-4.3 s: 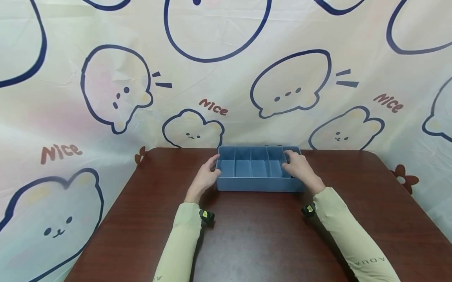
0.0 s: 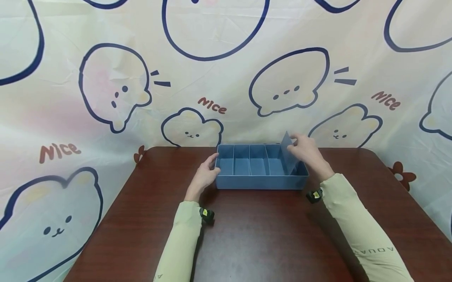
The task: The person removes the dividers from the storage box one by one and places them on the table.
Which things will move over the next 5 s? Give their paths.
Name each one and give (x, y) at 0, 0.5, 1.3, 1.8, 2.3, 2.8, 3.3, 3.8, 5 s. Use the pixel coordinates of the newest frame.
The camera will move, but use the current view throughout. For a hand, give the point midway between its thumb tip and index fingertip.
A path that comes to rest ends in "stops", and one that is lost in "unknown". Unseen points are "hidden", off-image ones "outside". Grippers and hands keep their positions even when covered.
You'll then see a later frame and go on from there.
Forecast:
blue plastic divider: (289, 154) (293, 152) (296, 149) (297, 148) (295, 152) (286, 161) (276, 167) (266, 172) (253, 188)
right hand: (286, 141) (291, 140) (297, 137) (299, 137) (296, 141) (287, 149) (275, 155) (264, 161) (248, 176)

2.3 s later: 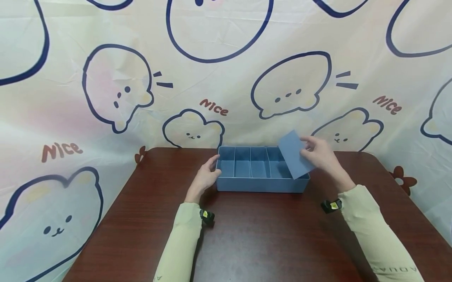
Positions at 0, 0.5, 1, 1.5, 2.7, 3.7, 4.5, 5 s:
blue plastic divider: (296, 155) (287, 163) (277, 169) (267, 175) (254, 190) (249, 206) (248, 213) (248, 211)
right hand: (297, 144) (289, 151) (276, 157) (265, 163) (249, 178) (241, 195) (240, 202) (241, 202)

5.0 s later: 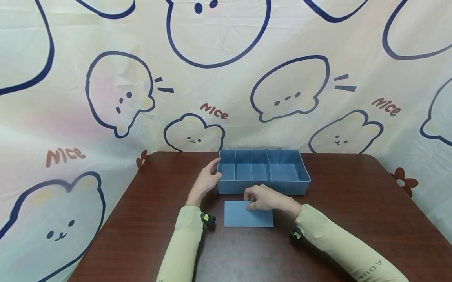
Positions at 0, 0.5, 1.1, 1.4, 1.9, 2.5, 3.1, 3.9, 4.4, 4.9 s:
right hand: (242, 205) (240, 208) (239, 208) (239, 203) (239, 192) (242, 181) (248, 169) (257, 161) (260, 159) (263, 156)

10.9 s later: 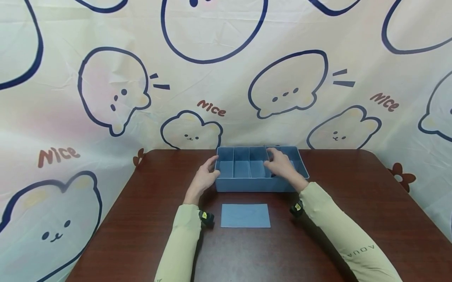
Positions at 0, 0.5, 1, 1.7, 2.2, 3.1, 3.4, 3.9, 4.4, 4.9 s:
blue plastic divider: (268, 162) (268, 162) (268, 161) (269, 160) (269, 159) (269, 158) (269, 157) (270, 156) (270, 155) (273, 153)
right hand: (262, 155) (262, 155) (262, 154) (263, 150) (263, 150) (264, 148) (264, 147) (265, 145) (266, 144) (269, 141)

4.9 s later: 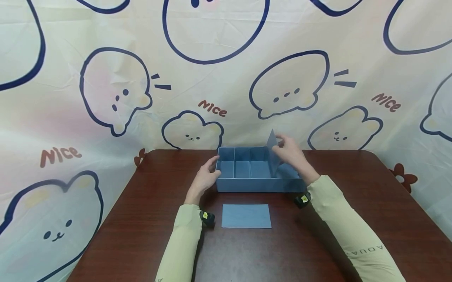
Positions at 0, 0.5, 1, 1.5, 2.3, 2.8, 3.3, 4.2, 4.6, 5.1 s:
blue plastic divider: (274, 154) (275, 153) (273, 155) (272, 155) (276, 160) (279, 163) (281, 168) (284, 172) (287, 176) (289, 180)
right hand: (270, 141) (272, 141) (273, 144) (272, 146) (275, 150) (277, 152) (278, 157) (281, 162) (283, 165) (286, 170)

